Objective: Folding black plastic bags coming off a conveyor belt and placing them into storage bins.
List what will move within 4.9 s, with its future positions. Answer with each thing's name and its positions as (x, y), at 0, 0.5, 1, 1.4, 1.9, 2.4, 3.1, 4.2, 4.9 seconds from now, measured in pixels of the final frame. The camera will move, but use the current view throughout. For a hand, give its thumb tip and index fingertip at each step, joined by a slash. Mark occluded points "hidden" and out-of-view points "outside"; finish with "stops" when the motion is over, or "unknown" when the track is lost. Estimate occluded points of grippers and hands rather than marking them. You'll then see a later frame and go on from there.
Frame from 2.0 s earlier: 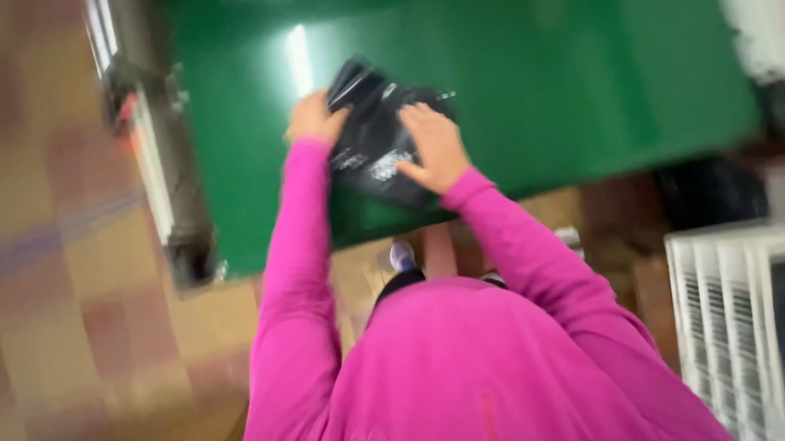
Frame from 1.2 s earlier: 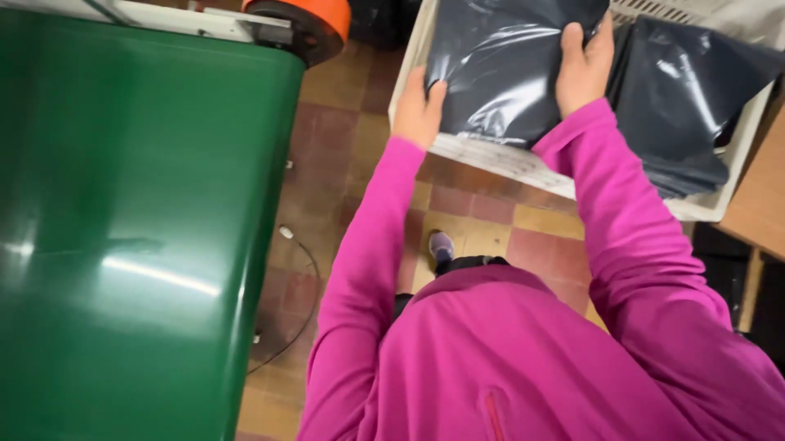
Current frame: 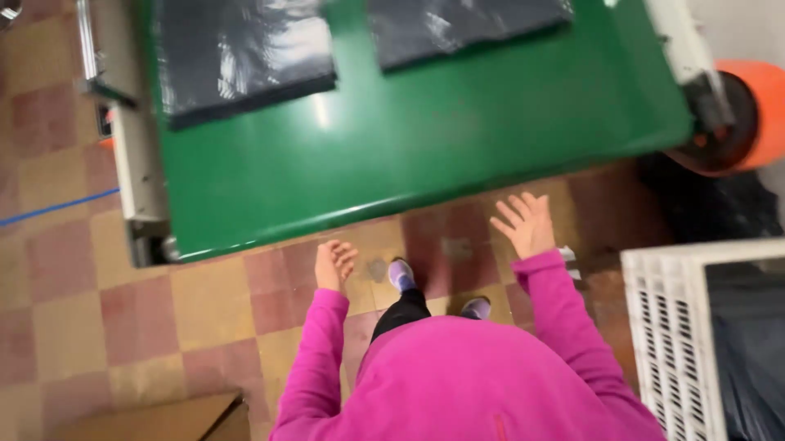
black plastic bag: (245, 55) (288, 146) (280, 91) (297, 28) (300, 40) (342, 59) (348, 101) (379, 110) (377, 130)
wide black plastic bag: (469, 25) (512, 114) (487, 3) outside stops
left hand: (331, 243)/(345, 242) (286, 264)/(293, 254) (224, 129)/(240, 119) outside (228, 130)/(224, 139) (316, 76)/(291, 53) (333, 52)/(321, 34) (302, 166)/(303, 156) (318, 101)/(306, 110)
right hand: (539, 198)/(520, 191) (540, 209)/(527, 203) outside (382, 32)/(375, 35) (394, 84)/(399, 66) (430, 77)/(440, 55) (378, 16)/outside (364, 152)/(347, 115) (424, 119)/(409, 127)

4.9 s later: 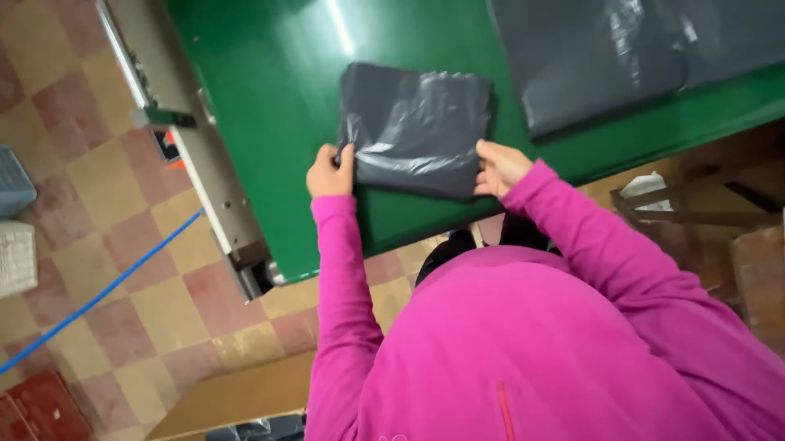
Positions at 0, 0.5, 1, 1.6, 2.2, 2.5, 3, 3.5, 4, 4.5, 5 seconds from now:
black plastic bag: (415, 131) (314, 160) stops
wide black plastic bag: (626, 51) (544, 29) (533, 46) outside outside outside outside outside (591, 32) (632, 26) (401, 77)
left hand: (350, 147)/(338, 158) (461, 153)/(439, 145) (436, 36)/outside outside outside outside outside (469, 120)/(465, 86) outside/(527, 52) outside (307, 111)/(294, 115)
right hand: (478, 143)/(460, 150) (701, 68)/(745, 30) (676, 14)/outside outside outside outside outside (561, 75)/(549, 37) (598, 141)/(589, 133) (674, 75)/(653, 64) (458, 86)/(469, 45)

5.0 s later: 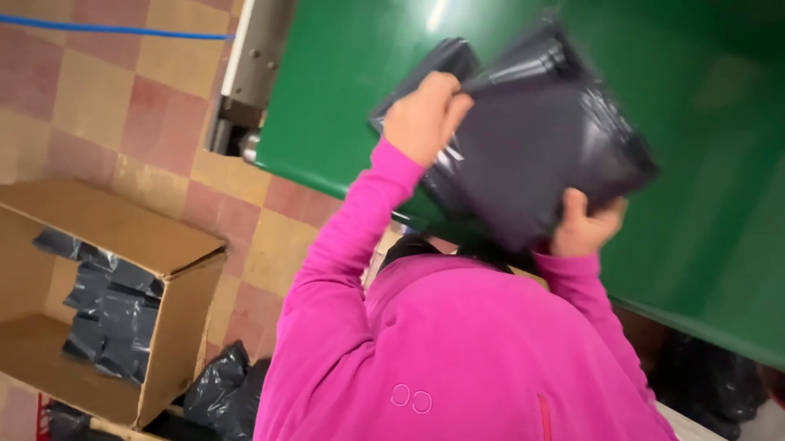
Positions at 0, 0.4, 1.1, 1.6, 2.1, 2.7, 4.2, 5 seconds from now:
wide black plastic bag: (540, 141) (493, 111) (560, 220) outside outside outside hidden hidden
black plastic bag: hidden hidden hidden hidden hidden outside (464, 11) (472, 26)
left hand: (468, 99)/(453, 90) (454, 67)/(431, 48) (604, 210)/(643, 210) outside (548, 422)/(567, 421) (407, 257)/(410, 250) outside (334, 95)/(324, 100)
right hand: (572, 189)/(607, 171) (521, 145)/(546, 140) (588, 266)/(626, 252) outside outside (576, 349)/(583, 332) (536, 100)/(545, 89) (532, 158)/(552, 125)

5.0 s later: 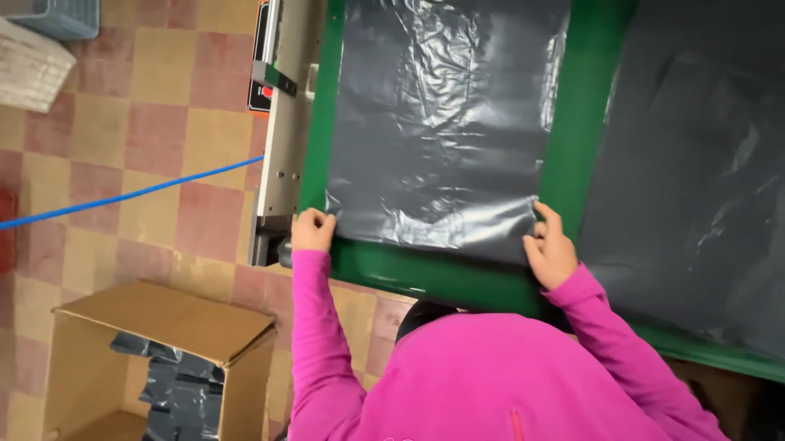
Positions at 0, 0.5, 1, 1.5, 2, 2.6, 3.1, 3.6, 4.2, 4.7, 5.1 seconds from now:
black plastic bag: (444, 123) (439, 143) (448, 163) (472, 209) (488, 217) (496, 216) (392, 208) stops
wide black plastic bag: (699, 184) (699, 184) (699, 184) (699, 184) (699, 184) (699, 184) (620, 193) (613, 194) (628, 155) (609, 158) (631, 191)
left hand: (332, 216)/(324, 222) (417, 164)/(397, 133) (406, 108)/(425, 109) (343, 147)/(358, 142) (400, 297)/(397, 294) (449, 195)/(432, 194) (619, 109)/(640, 62) (650, 70)/(659, 38) (668, 3)/outside (736, 163)/(746, 126) (560, 91)/(625, 97)
right hand: (528, 240)/(539, 207) (518, 68)/(529, 43) (501, 54)/(501, 37) (531, 265)/(527, 264) (440, 300)/(434, 267) (553, 274)/(536, 268) (756, 316)/outside outside outside (769, 36)/outside outside

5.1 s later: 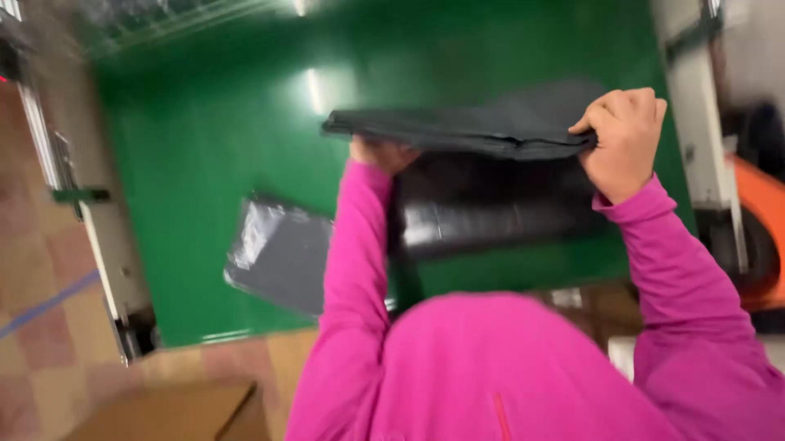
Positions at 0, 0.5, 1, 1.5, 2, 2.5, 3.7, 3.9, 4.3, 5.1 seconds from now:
wide black plastic bag: (491, 159) (481, 203) (488, 215) (530, 227) (574, 240) (368, 217) (684, 408) outside outside outside
left hand: (356, 113)/(398, 106) (413, 294)/(397, 252) (420, 301)/(421, 296) (471, 189)/(481, 223) (518, 245)/(511, 242) (276, 230)/(262, 225) (683, 440)/(726, 394) outside/(763, 416) (713, 421)/(744, 403) (493, 383)/(498, 361)
right hand: (576, 134)/(577, 133) (574, 279)/(569, 269) (451, 322)/(453, 279) (553, 304)/(545, 287) (581, 297)/(588, 296) (396, 258)/(405, 234) outside outside outside outside

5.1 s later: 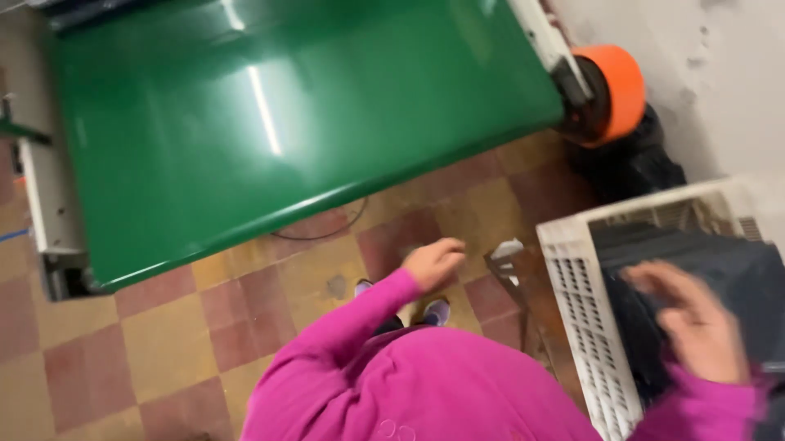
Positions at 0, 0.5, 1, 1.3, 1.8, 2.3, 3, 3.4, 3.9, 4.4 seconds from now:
black plastic bag: hidden (170, 104) (199, 186) (177, 150) (220, 86) (245, 88) (284, 140) (273, 129) (288, 139) (277, 131)
wide black plastic bag: hidden (378, 58) (424, 139) (420, 102) (444, 68) stops
left hand: (460, 257)/(460, 246) (254, 285)/(266, 280) (220, 303)/(234, 295) (172, 245)/(183, 233) (174, 65)/(145, 57) (200, 202)/(195, 215) (265, 118)/(243, 99) (212, 113)/(247, 118) (196, 150)/(191, 150) (275, 232)/(272, 231)
right hand: (657, 307)/(653, 271) (455, 199)/(445, 201) (452, 215)/(454, 206) (474, 89)/(460, 78) (310, 105)/(317, 104) (357, 136)/(360, 115) (298, 59)/(289, 34) (280, 38)/(274, 26) (366, 148)/(353, 142) (296, 213)/(275, 186)

